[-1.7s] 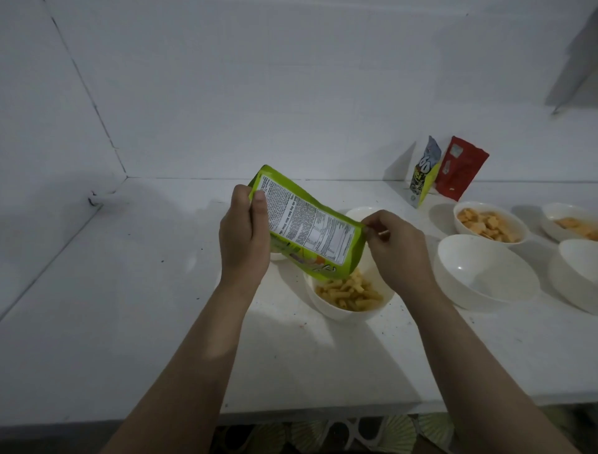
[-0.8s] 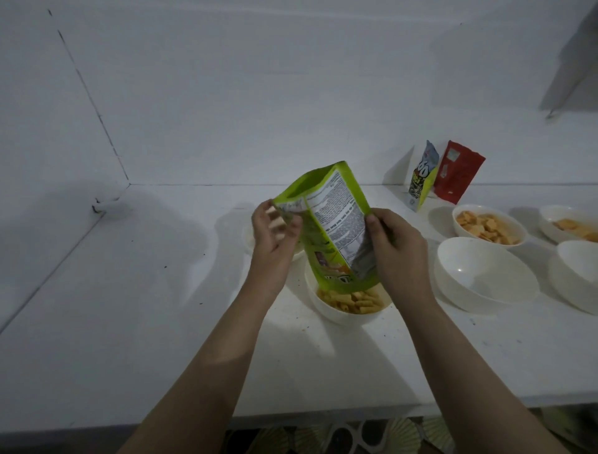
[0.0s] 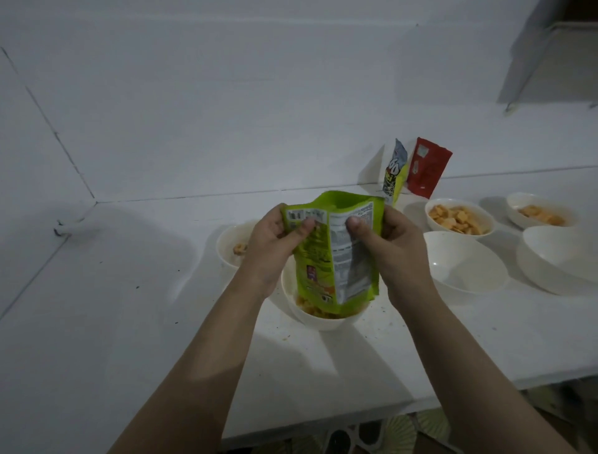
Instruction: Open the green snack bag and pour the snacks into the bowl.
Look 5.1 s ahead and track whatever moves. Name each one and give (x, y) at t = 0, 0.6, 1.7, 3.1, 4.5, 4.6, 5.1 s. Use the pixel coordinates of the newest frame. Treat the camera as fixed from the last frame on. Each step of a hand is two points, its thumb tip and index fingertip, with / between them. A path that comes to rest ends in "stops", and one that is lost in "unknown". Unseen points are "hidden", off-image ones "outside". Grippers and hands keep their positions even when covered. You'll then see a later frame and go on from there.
green Deka snack bag: (334, 253) (335, 217) (287, 211) outside outside stops
left hand: (314, 221)/(308, 217) (314, 235)/(310, 215) (245, 193)/(255, 185) outside outside outside outside
right hand: (351, 218)/(353, 208) (357, 186)/(353, 185) (316, 255)/(317, 244) outside outside outside outside

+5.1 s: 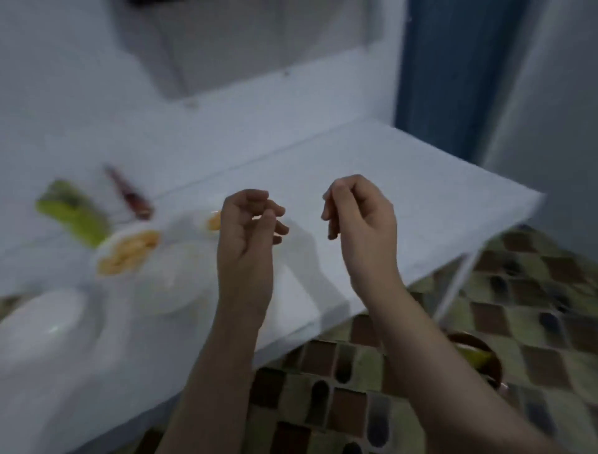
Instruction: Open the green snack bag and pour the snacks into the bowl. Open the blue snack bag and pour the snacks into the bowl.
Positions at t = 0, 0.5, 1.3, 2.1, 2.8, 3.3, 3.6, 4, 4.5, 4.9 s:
blue and yellow 360 Kuaci snack bag: (75, 213) (75, 213) (64, 205) (202, 218) (300, 274) (297, 277) (287, 253) stops
left hand: (270, 215)/(271, 200) (1, 238)/outside (35, 186)/(36, 194) (168, 177)/(171, 197) (291, 231)/(298, 250) (283, 233)/(291, 255) (273, 227)/(280, 245) (281, 231)/(284, 251) stops
right hand: (339, 188)/(327, 207) (77, 182)/(80, 201) (62, 164)/(71, 178) (198, 188)/(197, 209) (287, 230)/(295, 255) (289, 243)/(298, 258) (285, 234)/(299, 245) (287, 228)/(299, 245) (289, 223)/(301, 242) (284, 223)/(299, 241)

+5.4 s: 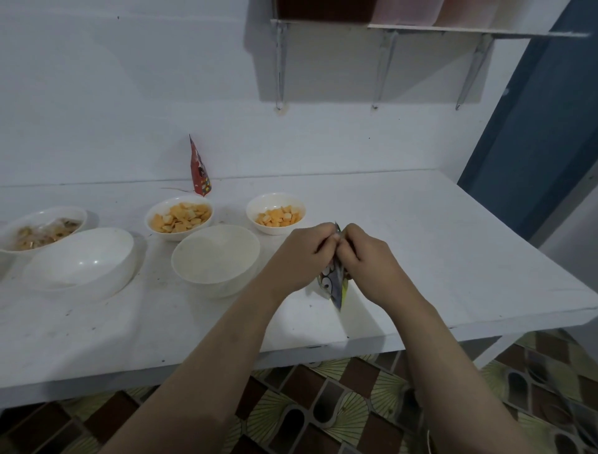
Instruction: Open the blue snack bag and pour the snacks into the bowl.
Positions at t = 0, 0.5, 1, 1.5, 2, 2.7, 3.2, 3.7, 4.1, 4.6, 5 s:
blue and yellow 360 Kuaci snack bag: (335, 271) (333, 269) (333, 267) (337, 264) (342, 244) (306, 203) (69, 188) (2, 198) (5, 205) (18, 208) (18, 209)
left hand: (335, 235)/(326, 251) (332, 232)/(324, 247) (329, 234)/(319, 246) (329, 230)/(320, 242) (337, 248)/(339, 247) (270, 194)/(285, 201) (55, 203)/(50, 208) outside outside outside outside
right hand: (339, 239)/(350, 255) (339, 235)/(348, 251) (339, 234)/(353, 247) (350, 242)/(354, 250) (369, 236)/(359, 241) (347, 186)/(322, 174) (85, 156)/(85, 162) (10, 179)/(4, 158) (50, 186)/(43, 190) (71, 200)/(66, 207) (72, 200)/(65, 206)

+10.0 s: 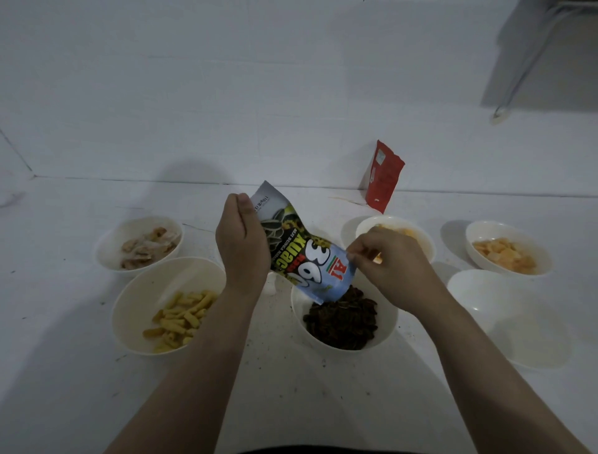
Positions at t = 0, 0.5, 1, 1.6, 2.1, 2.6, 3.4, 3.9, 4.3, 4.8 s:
blue and yellow 360 Kuaci snack bag: (299, 246) (301, 244) (306, 245) (311, 251) (331, 255) (351, 246) (352, 252) (351, 256) (351, 249) (361, 242)
left hand: (240, 195)/(253, 218) (239, 201)/(249, 223) (257, 195)/(261, 217) (273, 200)/(277, 220) (316, 219)/(289, 192) (344, 212)/(334, 204) (337, 213)/(342, 211) (333, 217)/(345, 209) (331, 247)/(337, 243) (341, 199)/(354, 194)
right hand: (355, 250)/(350, 258) (361, 249)/(355, 256) (360, 264)/(358, 269) (312, 214)/(303, 233) (349, 219)/(335, 233) (389, 219)/(389, 196) (375, 213)/(372, 206) (369, 218)/(368, 209) (380, 200)/(378, 194) (386, 201)/(383, 194)

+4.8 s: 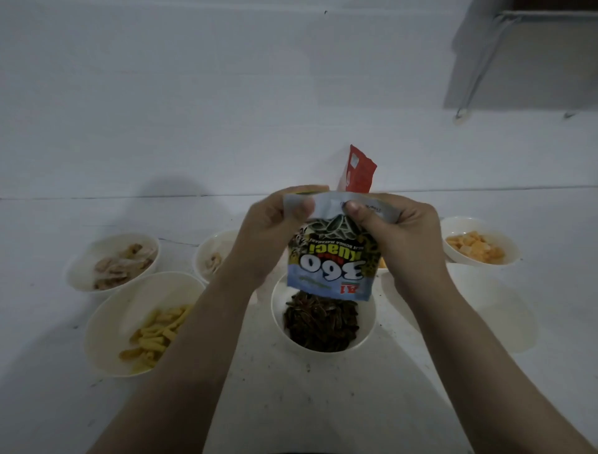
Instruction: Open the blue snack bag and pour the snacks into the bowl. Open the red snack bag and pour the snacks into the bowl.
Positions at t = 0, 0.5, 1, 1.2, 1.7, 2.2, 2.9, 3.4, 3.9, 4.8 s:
blue and yellow 360 Kuaci snack bag: (335, 245) (318, 245) (307, 222) (350, 204) outside outside outside outside outside hidden
left hand: (310, 204)/(323, 199) (287, 186)/(303, 194) (253, 206)/(261, 202) (298, 217)/(297, 215) (529, 253)/(536, 256) outside outside outside outside outside
right hand: (353, 204)/(351, 197) (309, 263)/(313, 249) (350, 240)/(348, 228) (393, 229)/(391, 217) outside outside outside outside outside outside

